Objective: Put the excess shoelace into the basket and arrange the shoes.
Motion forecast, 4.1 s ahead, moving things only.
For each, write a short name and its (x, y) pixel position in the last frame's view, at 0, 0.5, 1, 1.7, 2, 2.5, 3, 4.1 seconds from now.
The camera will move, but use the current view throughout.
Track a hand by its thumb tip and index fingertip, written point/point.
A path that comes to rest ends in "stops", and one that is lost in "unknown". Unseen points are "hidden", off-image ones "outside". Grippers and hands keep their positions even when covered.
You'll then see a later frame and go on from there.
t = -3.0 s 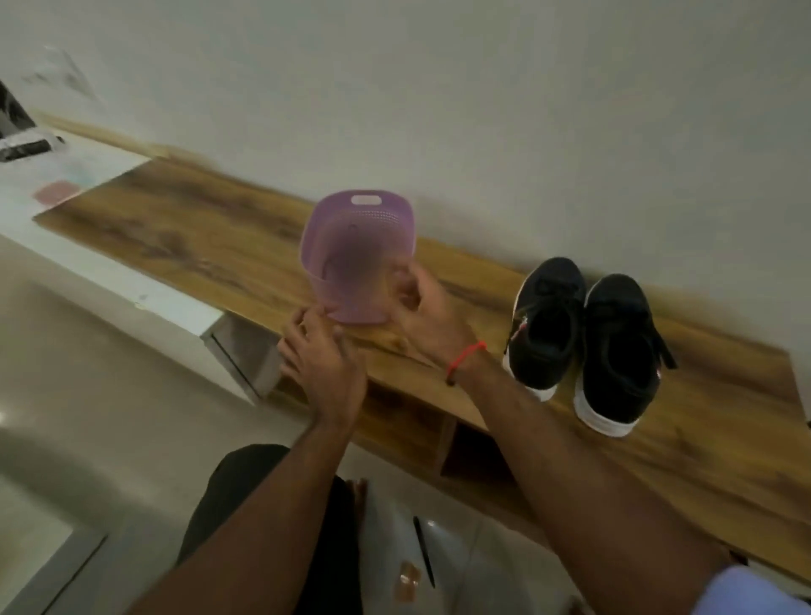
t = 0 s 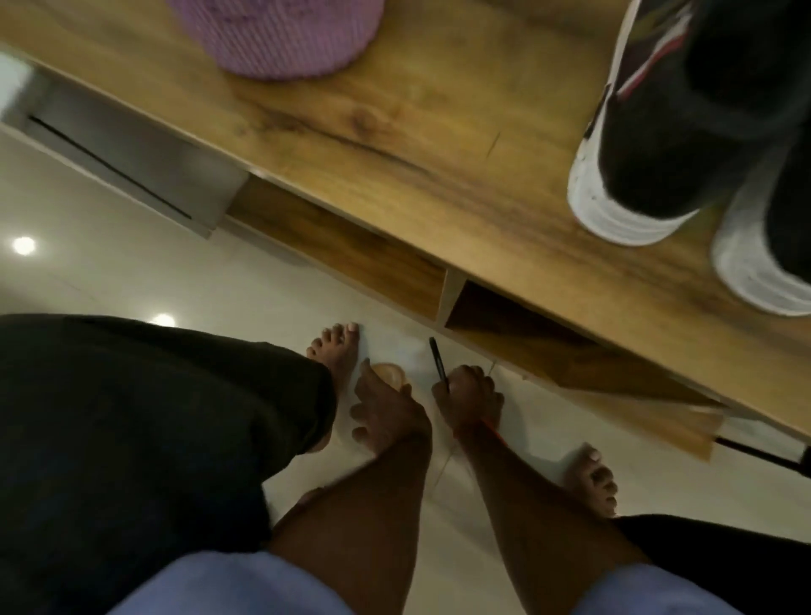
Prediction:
small amber bottle: hidden (343, 336) outside outside outside (312, 6) stops
purple plastic basket: (279, 28) (279, 28) (279, 28) (279, 28) (279, 28) outside outside outside
right hand: (441, 381)/(448, 382) (439, 373)/(451, 371) (349, 37)/(357, 32) outside outside outside outside outside

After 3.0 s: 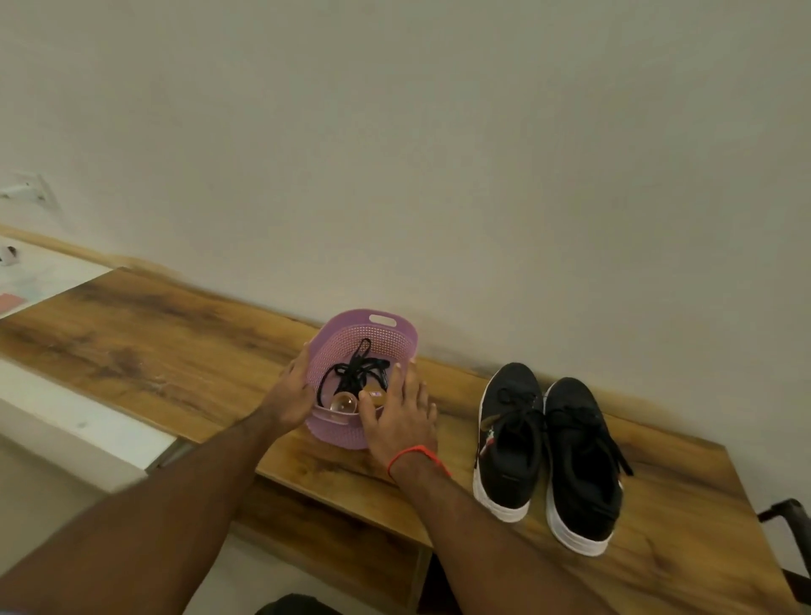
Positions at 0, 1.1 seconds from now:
left hand: (318, 379)/(322, 344) (541, 487)/(520, 425)
right hand: (364, 393)/(398, 362) (572, 473)/(611, 442)

